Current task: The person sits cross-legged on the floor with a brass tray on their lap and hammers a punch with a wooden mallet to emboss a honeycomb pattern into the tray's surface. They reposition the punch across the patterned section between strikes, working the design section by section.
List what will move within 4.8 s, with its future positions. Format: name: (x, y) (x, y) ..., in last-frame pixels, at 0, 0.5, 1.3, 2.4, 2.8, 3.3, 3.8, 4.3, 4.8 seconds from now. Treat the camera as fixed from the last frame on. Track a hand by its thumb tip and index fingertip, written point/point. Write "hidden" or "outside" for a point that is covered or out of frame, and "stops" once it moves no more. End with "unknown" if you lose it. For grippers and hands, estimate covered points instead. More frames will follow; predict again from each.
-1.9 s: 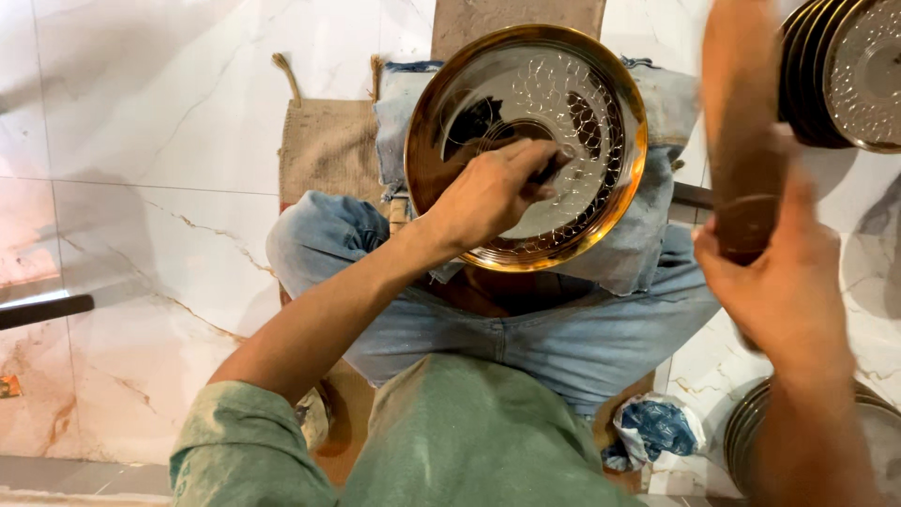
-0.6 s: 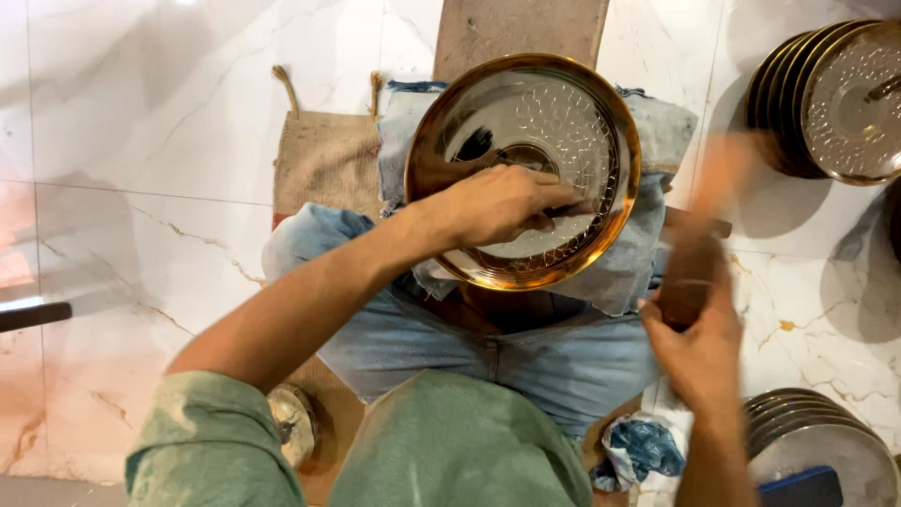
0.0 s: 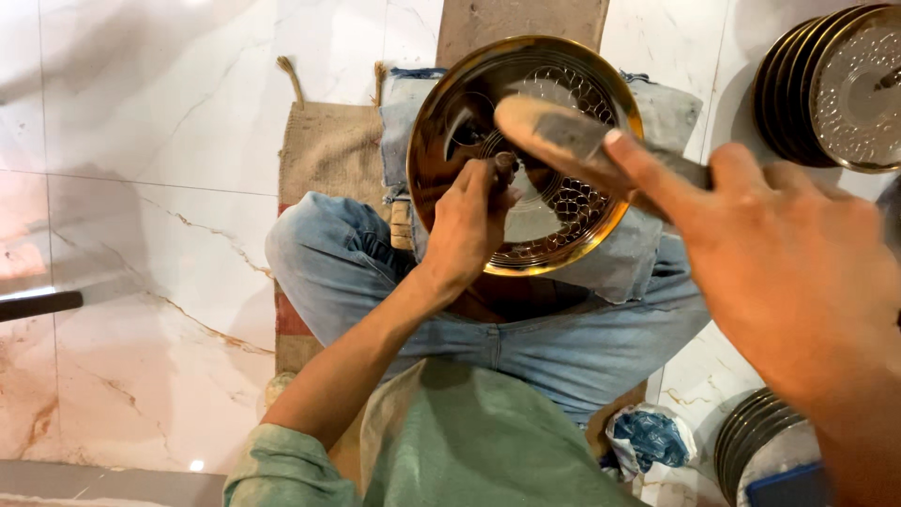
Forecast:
wooden mallet stick: (619, 162) (670, 224) (748, 289) (575, 156) (667, 217) (662, 280) (683, 206) (570, 148) (586, 171)
metal punch: (501, 175) (561, 186) (578, 204) (485, 178) (545, 189) (537, 176) (531, 176) (469, 178) (477, 195)
left hand: (515, 190)/(503, 163) (545, 209)/(568, 175) (550, 219)/(593, 192) (500, 192)/(489, 168) (529, 208)/(553, 182) (526, 199)/(550, 154) (521, 198)/(539, 163) (482, 193)/(469, 169) (491, 195)/(479, 180)
right hand: (700, 225)/(634, 131) (667, 273)/(713, 209) (654, 303)/(765, 285) (633, 197)/(563, 107) (656, 273)/(706, 200) (617, 316)/(687, 263) (642, 253)/(680, 172) (650, 200)/(561, 115) (638, 202)/(549, 119)

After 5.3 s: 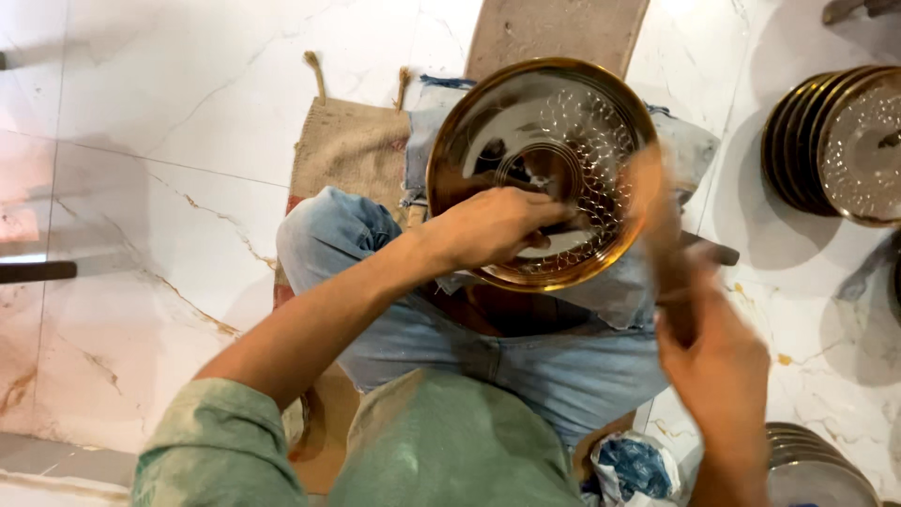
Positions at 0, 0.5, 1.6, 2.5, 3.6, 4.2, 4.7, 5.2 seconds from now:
wooden mallet stick: (669, 268) (698, 324) (563, 170) (703, 348) (593, 391) (638, 340) (630, 137) (690, 225)
metal punch: (563, 224) (547, 193) (468, 212) (471, 235) (573, 289) (487, 200) (482, 209) (548, 213)
left hand: (542, 243)/(566, 219) (541, 227)/(555, 189) (493, 220)/(473, 200) (499, 227)/(484, 219) (547, 295)/(592, 292) (519, 219)/(501, 183) (509, 225)/(486, 195) (544, 240)/(555, 208)
right hand: (654, 312)/(713, 247) (627, 341)/(713, 314) (668, 246)/(573, 171) (640, 344)/(733, 351) (571, 414)/(605, 390) (611, 363)/(656, 325) (633, 213)/(651, 113) (675, 278)/(698, 204)

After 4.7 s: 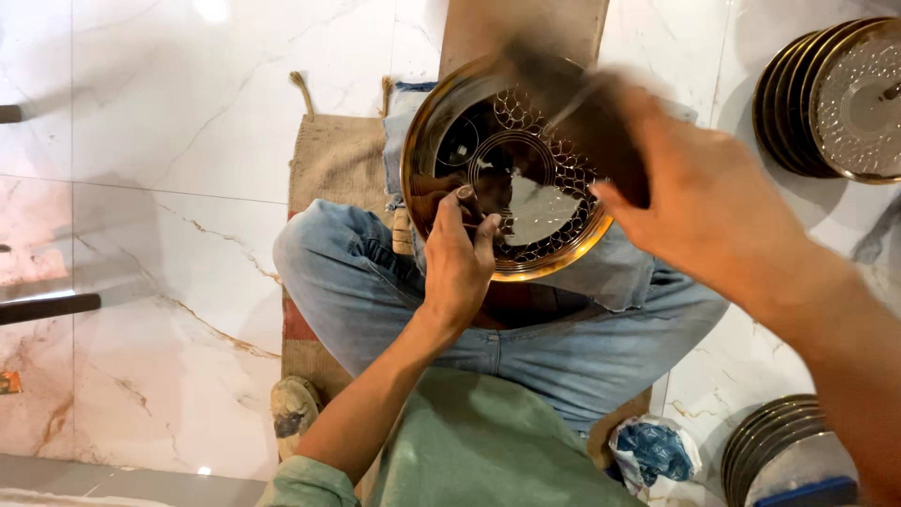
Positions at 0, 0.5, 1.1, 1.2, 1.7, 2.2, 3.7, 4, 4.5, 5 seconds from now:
wooden mallet stick: (591, 120) (672, 201) (645, 391) (600, 366) (687, 367) (677, 266) (675, 281) (621, 349) (645, 340) (636, 292)
metal punch: (467, 206) (533, 203) (549, 284) (556, 286) (564, 261) (477, 188) (550, 238) (554, 279) (562, 248) (554, 243)
left hand: (496, 219)/(469, 191) (531, 230)/(539, 198) (525, 287)/(547, 290) (538, 277)/(568, 276) (539, 276)/(581, 259) (503, 209)/(493, 181) (532, 257)/(560, 232) (527, 283)/(555, 276) (542, 265)/(582, 241) (539, 261)/(573, 229)
right hand: (606, 195)/(607, 94) (663, 255)/(677, 179) (587, 368)/(640, 359) (584, 379)/(640, 364) (607, 363)/(693, 346) (634, 302)/(696, 233) (633, 310)/(691, 259) (598, 362)/(664, 337) (601, 356)/(668, 331) (630, 317)/(677, 275)

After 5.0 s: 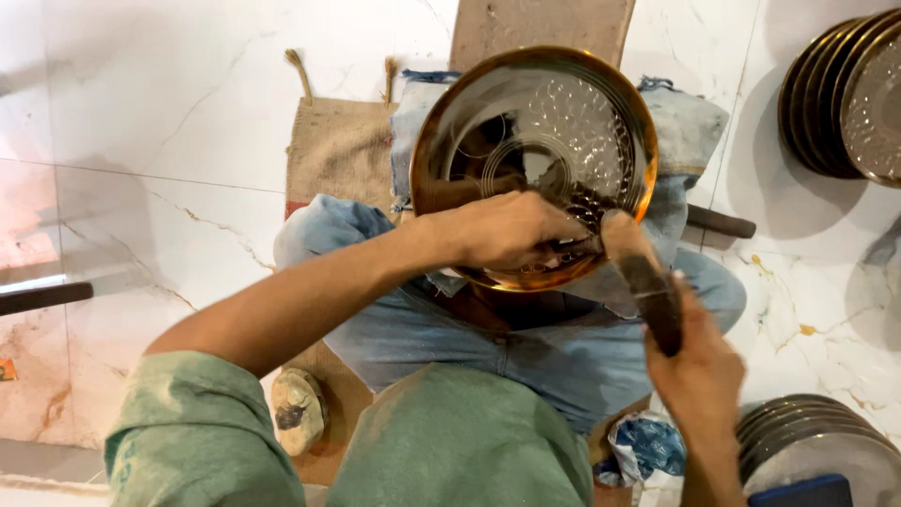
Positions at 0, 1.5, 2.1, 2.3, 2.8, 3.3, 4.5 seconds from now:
wooden mallet stick: (652, 296) (678, 247) (667, 332) (753, 350) (681, 256) (645, 187) (646, 303)
metal punch: (572, 248) (559, 225) (587, 241) (586, 248) (550, 215) (479, 225) (578, 247)
left hand: (554, 266)/(593, 234) (545, 248)/(568, 212) (563, 261)/(602, 226) (566, 264)/(608, 239) (545, 237)/(563, 203) (505, 229)/(484, 215) (559, 263)/(589, 236)
right hand: (644, 321)/(697, 280) (683, 289)/(722, 213) (625, 359)/(692, 328) (664, 336)/(756, 322) (670, 273)/(717, 196) (678, 216)/(621, 124) (644, 342)/(700, 295)

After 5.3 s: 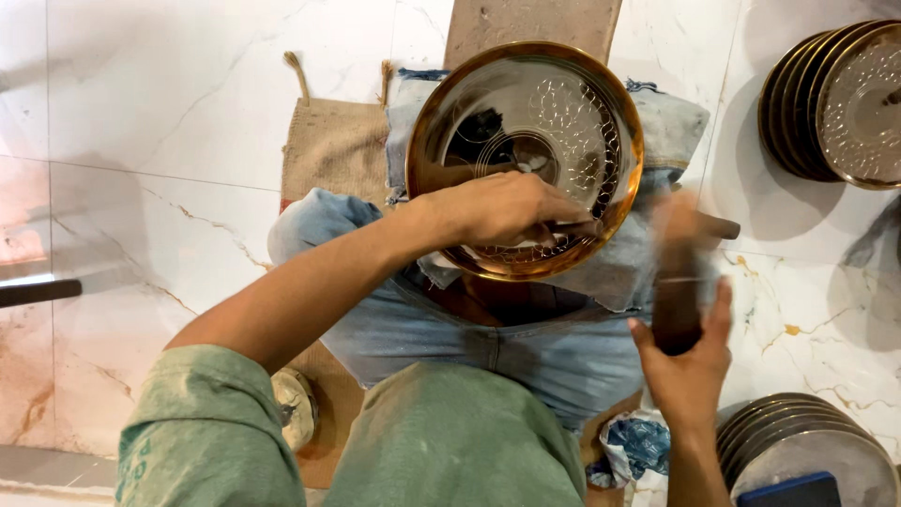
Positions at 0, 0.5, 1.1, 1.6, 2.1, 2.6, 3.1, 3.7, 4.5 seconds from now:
wooden mallet stick: (676, 296) (644, 207) (600, 140) (618, 164) (679, 231) (707, 303) (669, 292) (591, 144) (649, 184)
metal punch: (576, 228) (513, 193) (469, 207) (493, 192) (552, 199) (578, 206) (575, 223) (490, 186) (475, 216)
left hand: (549, 240)/(594, 216) (524, 213)/(518, 177) (498, 210)/(478, 207) (514, 205)/(500, 190) (547, 224)/(553, 194) (555, 227)/(590, 197) (555, 237)/(596, 218) (507, 202)/(490, 189) (495, 199)/(476, 189)
right hand: (642, 318)/(728, 278) (707, 252)/(673, 145) (638, 195)/(624, 83) (710, 210)/(625, 132) (679, 270)/(726, 189) (629, 323)/(700, 291) (633, 312)/(733, 281) (678, 214)/(602, 125) (626, 182)/(523, 112)

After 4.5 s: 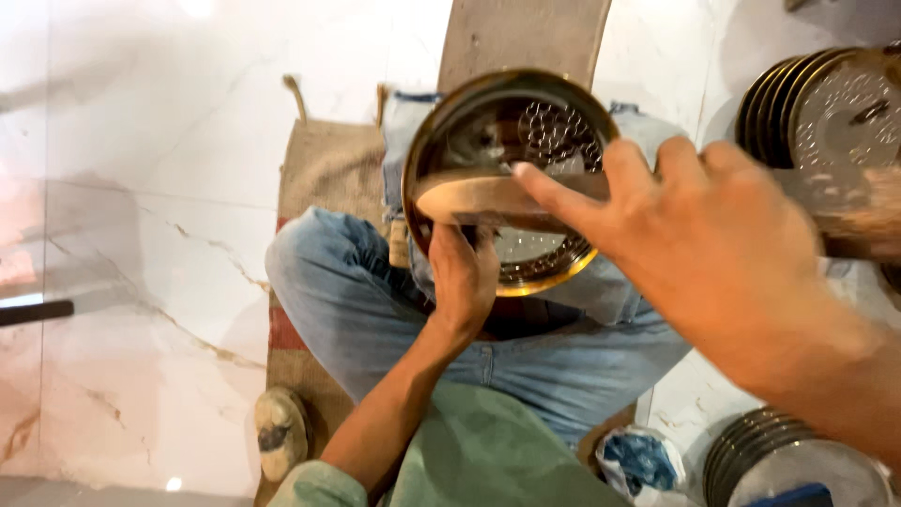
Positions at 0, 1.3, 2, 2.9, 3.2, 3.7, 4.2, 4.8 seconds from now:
wooden mallet stick: (633, 204) (636, 335) (671, 319) (670, 267) (661, 276) (656, 311) (694, 324) (653, 259)
metal punch: (469, 234) (447, 205) (303, 322) (405, 153) (399, 154) (410, 201) (379, 214) (529, 196)
left hand: (488, 218)/(469, 208) (479, 192)/(463, 185) (344, 323)/(323, 292) (414, 162)/(403, 138) (414, 174)/(403, 151) (416, 215)/(406, 190) (415, 217)/(402, 198) (536, 218)/(534, 177)
right hand: (612, 201)/(514, 137) (600, 344)/(637, 320) (622, 338)/(682, 300) (603, 281)/(640, 241) (608, 278)/(646, 245) (622, 318)/(656, 295) (632, 324)/(686, 311) (633, 304)/(692, 229)

